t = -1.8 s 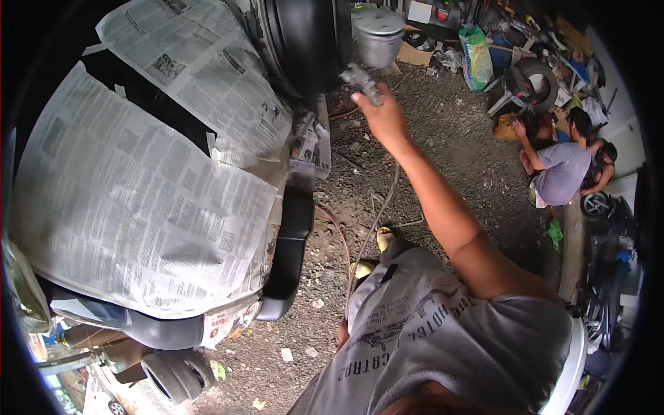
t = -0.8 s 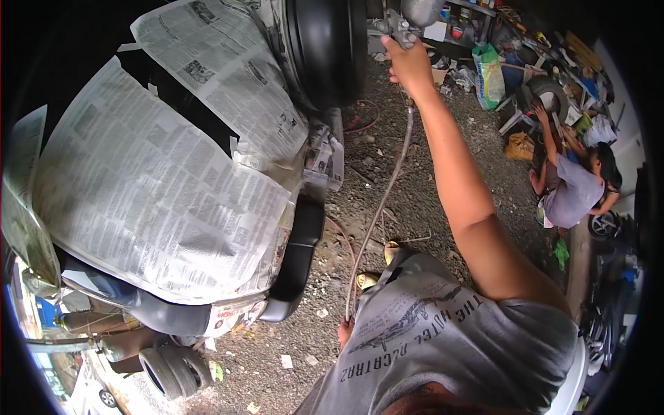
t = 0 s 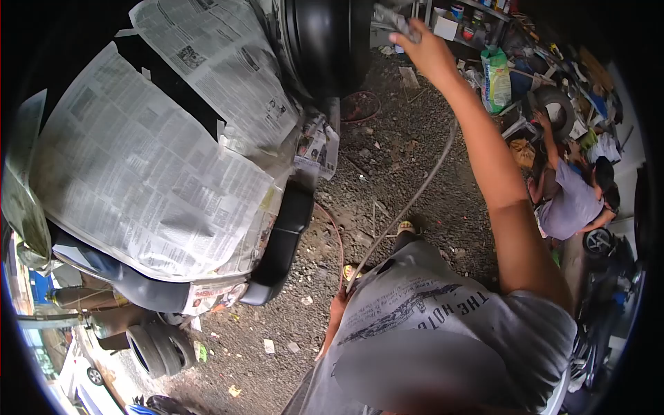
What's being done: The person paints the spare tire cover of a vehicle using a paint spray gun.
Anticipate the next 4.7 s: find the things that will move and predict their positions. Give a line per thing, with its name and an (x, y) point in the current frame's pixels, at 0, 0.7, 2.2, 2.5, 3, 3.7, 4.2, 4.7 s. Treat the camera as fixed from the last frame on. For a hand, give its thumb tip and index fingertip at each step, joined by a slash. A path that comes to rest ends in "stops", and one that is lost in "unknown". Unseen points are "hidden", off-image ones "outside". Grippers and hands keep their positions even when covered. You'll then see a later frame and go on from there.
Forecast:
metal paint spray gun with cup: (396, 21) (445, 97) (375, 107) (364, 120) (385, 88) (397, 91) (404, 86) (409, 82)
long gray and red air hose: (407, 210) (425, 179) (387, 159) (391, 159) (389, 144) (414, 130) (415, 128) (424, 121)
left hand: (352, 290)/(350, 289) (401, 251)/(395, 259) (423, 139)/(419, 139) (418, 142)/(414, 142) (416, 145)/(413, 143) (415, 155)/(411, 155) (416, 160)/(413, 160) (417, 160)/(414, 160)
right hand: (394, 37)/(410, 22) (444, 109)/(443, 105) (372, 118)/(374, 116) (364, 129)/(364, 123) (380, 95)/(382, 95) (398, 100)/(393, 97) (403, 94)/(398, 90) (409, 92)/(404, 91)

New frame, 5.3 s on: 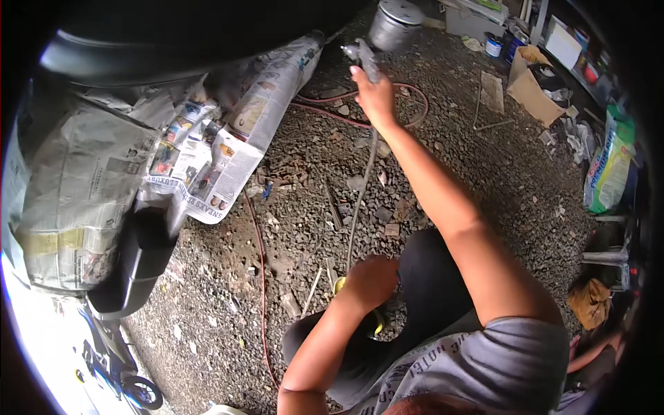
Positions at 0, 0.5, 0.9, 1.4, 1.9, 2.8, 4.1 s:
metal paint spray gun with cup: (371, 52) (364, 38) (350, 47) (368, 47) (366, 59) (424, 44) outside
long gray and red air hose: (360, 199) (338, 189) (329, 200) (332, 191) (368, 207) (418, 212) (430, 206)
left hand: (394, 277)/(389, 271) (385, 276)/(382, 270) (390, 283)/(386, 277) (387, 286)/(384, 279) (388, 286)/(384, 279) (375, 247)/(368, 234) (382, 244)/(377, 231)
right hand: (354, 67)/(356, 73) (346, 50)/(353, 56) (334, 54)/(336, 60) (351, 47)/(351, 52) (356, 69)/(368, 69) (413, 67)/(410, 63) outside

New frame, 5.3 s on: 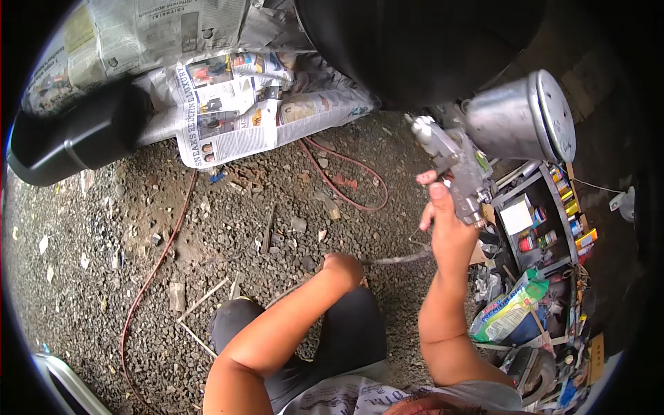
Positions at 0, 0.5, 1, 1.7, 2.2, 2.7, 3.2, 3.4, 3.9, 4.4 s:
metal paint spray gun with cup: (472, 150) (526, 139) (556, 115) (570, 56) (598, 88) hidden hidden hidden hidden hidden
long gray and red air hose: (379, 261) (401, 261) (474, 230) hidden hidden hidden hidden hidden hidden hidden
left hand: (347, 278)/(347, 273) (328, 280)/(325, 275) (291, 408)/(249, 384) outside outside outside outside outside outside outside
right hand: (433, 180)/(436, 169) (500, 143)/(494, 154) (545, 119)/(542, 128) (587, 70)/(578, 86) (596, 76)/(595, 102) unknown

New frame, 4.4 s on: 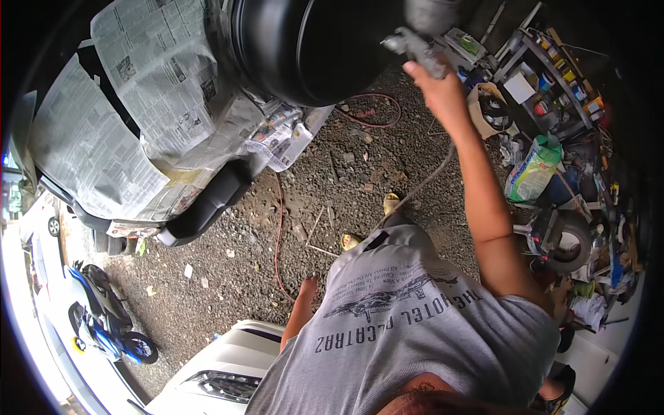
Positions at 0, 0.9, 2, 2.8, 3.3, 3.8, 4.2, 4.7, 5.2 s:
metal paint spray gun with cup: (421, 45) outside (500, 1) (495, 102) (479, 56) (442, 55) (424, 57) (441, 35) (421, 57)
long gray and red air hose: (418, 188) (442, 174) (484, 110) (406, 114) (451, 73) (449, 98) (445, 102) (441, 101) (429, 111)
left hand: (319, 274)/(318, 276) (318, 271)/(318, 273) (388, 230)/(386, 229) (453, 150)/(447, 152) (485, 82)/(484, 84) (451, 81)/(451, 80) (435, 79)/(433, 77) (435, 102)/(429, 100) (445, 111)/(441, 108)
right hand: (407, 65)/(418, 62) outside (495, 0)/(490, 4) (494, 108)/(491, 110) (480, 61)/(476, 64) (444, 61)/(441, 60) (427, 64)/(424, 61) (438, 40)/(437, 40) (418, 65)/(419, 60)

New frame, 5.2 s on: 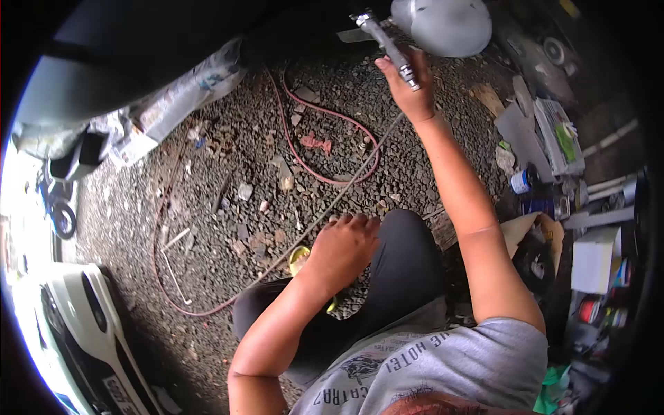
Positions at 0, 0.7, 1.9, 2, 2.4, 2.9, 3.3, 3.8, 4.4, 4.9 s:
metal paint spray gun with cup: (398, 44) (234, 131) (208, 111) (197, 123) outside outside (120, 47) hidden hidden hidden
long gray and red air hose: (324, 214) (284, 241) (265, 284) (269, 281) (379, 263) (358, 298) (326, 323) (476, 277) hidden hidden
left hand: (376, 242)/(373, 224) (364, 257)/(358, 250) (382, 255)/(383, 250) (382, 251)/(382, 247) (368, 253)/(368, 249) (370, 258)/(371, 253) (365, 252)/(364, 250) (351, 256)/(348, 251) outside/(278, 404) (190, 390)/(196, 385)
right hand: (376, 62)/(392, 51) (260, 133)/(249, 119) (217, 169)/(238, 132) (206, 177)/(227, 139) (446, 12)/(467, 17) outside (133, 136)/(179, 68) unknown

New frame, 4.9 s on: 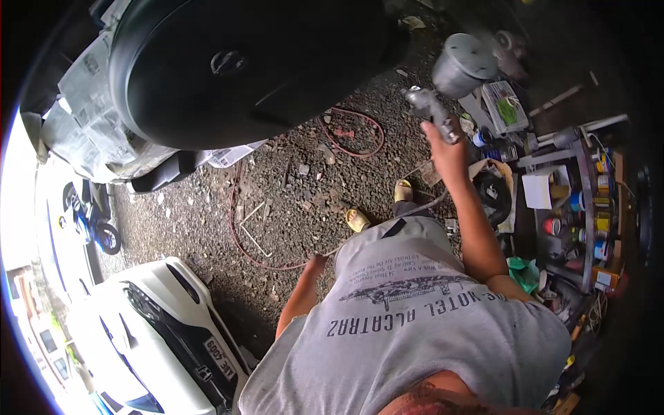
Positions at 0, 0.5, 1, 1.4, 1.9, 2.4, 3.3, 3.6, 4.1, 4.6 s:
metal paint spray gun with cup: (440, 102) (339, 117) (365, 102) (431, 78) (346, 73) (456, 26) (393, 6) (477, 19) outside outside
long gray and red air hose: (405, 215) (284, 274) (252, 282) (396, 216) (351, 227) (391, 227) (344, 239) (429, 211) (452, 184) (452, 172)
left hand: (327, 261)/(327, 260) (341, 223)/(338, 217) (363, 196)/(368, 188) (399, 169)/(415, 165) (357, 169)/(375, 163) (375, 172)/(392, 168) (315, 187)/(327, 179) (323, 212)/(329, 208) (367, 167)/(371, 165) unknown
right hand: (423, 125)/(434, 125) (335, 146)/(347, 138) (357, 135)/(369, 125) (402, 108)/(412, 106) (318, 97)/(343, 80) (427, 43)/(426, 52) outside (460, 8)/(456, 17) outside unknown

